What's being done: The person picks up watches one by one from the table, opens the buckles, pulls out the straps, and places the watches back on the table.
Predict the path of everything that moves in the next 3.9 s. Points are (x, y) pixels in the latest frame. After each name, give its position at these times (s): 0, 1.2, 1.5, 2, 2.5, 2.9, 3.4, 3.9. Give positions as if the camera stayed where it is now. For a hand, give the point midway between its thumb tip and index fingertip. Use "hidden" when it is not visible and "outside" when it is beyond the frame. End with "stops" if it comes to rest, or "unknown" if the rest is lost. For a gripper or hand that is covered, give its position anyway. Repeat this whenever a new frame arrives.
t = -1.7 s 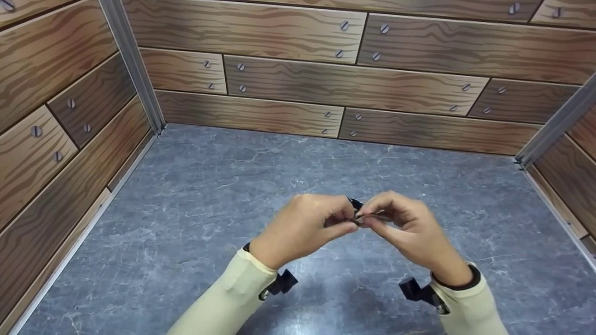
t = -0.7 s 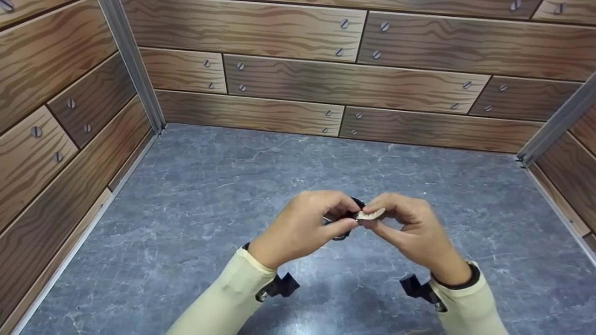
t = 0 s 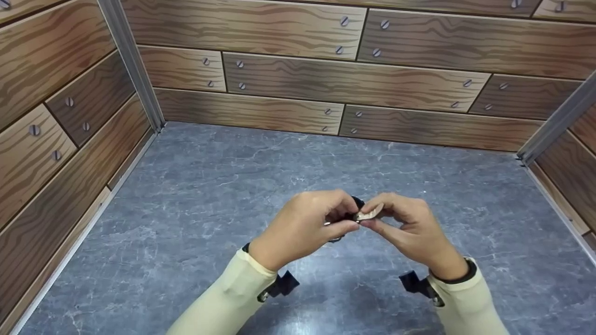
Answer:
dark leather-strap watch: (356, 220) (355, 218) (355, 215) (355, 213) (349, 220) (345, 232) (339, 245) (345, 235)
left hand: (365, 224) (367, 222) (365, 218) (364, 216) (358, 218) (354, 229) stops
right hand: (370, 222) (369, 221) (367, 218) (367, 213) (364, 219) (360, 229) (360, 235) (364, 229)

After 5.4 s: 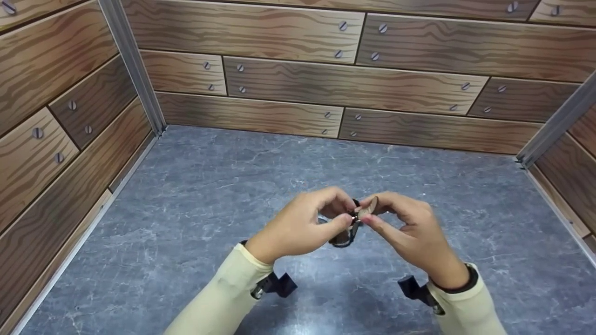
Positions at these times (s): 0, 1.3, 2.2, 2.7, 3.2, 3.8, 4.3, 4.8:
dark leather-strap watch: (346, 234) (343, 229) (346, 233) (350, 236) (354, 238) (356, 241) (360, 237) (339, 219)
left hand: (362, 219) (363, 209) (362, 212) (365, 219) (363, 211) (366, 214) (360, 205) (348, 202)
right hand: (369, 215) (361, 228) (360, 223) (362, 222) (363, 228) (363, 222) (369, 219) (365, 209)

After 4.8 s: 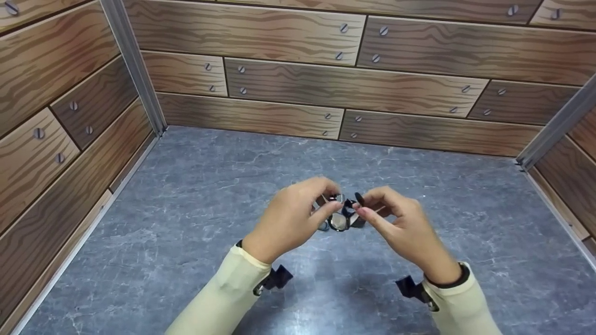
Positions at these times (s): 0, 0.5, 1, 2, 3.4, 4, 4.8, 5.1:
dark leather-strap watch: (340, 221) (337, 224) (334, 227) (301, 224) (296, 224) (296, 224) (296, 224) hidden
left hand: (348, 204) (347, 207) (346, 209) (302, 192) (307, 190) (305, 202) (317, 216) (324, 223)
right hand: (366, 211) (362, 210) (357, 210) (326, 194) (388, 205) (384, 222) (379, 232) (377, 234)

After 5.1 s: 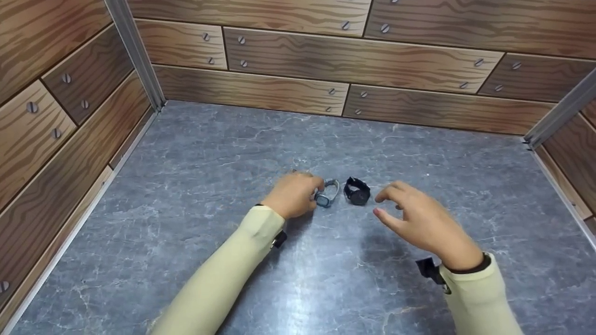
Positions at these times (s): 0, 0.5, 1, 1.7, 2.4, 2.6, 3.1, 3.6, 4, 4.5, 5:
light blue watch: (326, 195) (328, 194) (328, 194) (333, 188) (356, 172) (362, 180) (363, 190) (356, 196) (352, 199) (343, 204) (342, 203)
left hand: (326, 201) (326, 200) (326, 200) (330, 198) (347, 191) (350, 198) (355, 192) (345, 205) (341, 208) (336, 212) (351, 208)
right hand: (380, 211) (379, 214) (379, 214) (376, 217) (382, 181) (381, 184) (380, 194) (370, 193) (369, 199) (361, 206) (360, 207)

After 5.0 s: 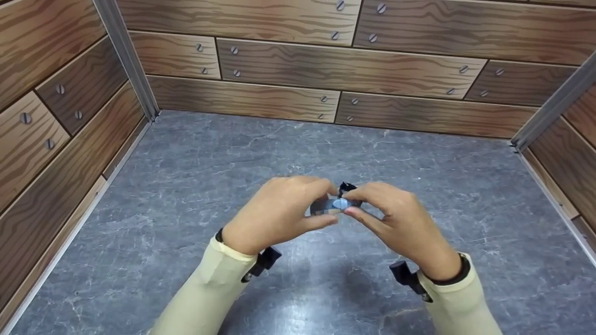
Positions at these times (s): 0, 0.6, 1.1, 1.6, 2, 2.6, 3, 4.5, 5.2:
light blue watch: (333, 206) (336, 207) (340, 202) (341, 204) (342, 204) (343, 204) (343, 205) (345, 204) (347, 201)

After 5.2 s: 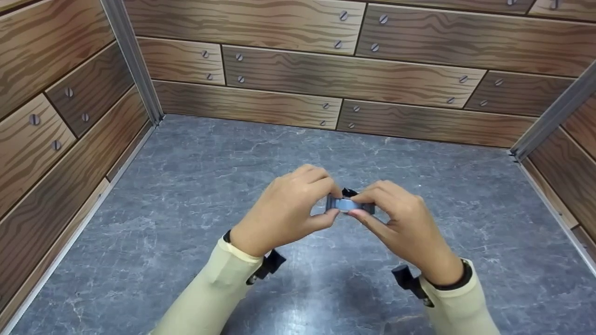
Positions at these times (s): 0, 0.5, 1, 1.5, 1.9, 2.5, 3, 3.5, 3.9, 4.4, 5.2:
left hand: (344, 207) (345, 207) (343, 206) (337, 201) (343, 208) (347, 210) (357, 214) (358, 219) (359, 219) (355, 213) (359, 213)
right hand: (357, 212) (355, 211) (355, 210) (370, 204) (364, 209) (366, 207) (363, 212) (364, 217) (366, 220) (357, 211) (364, 208)

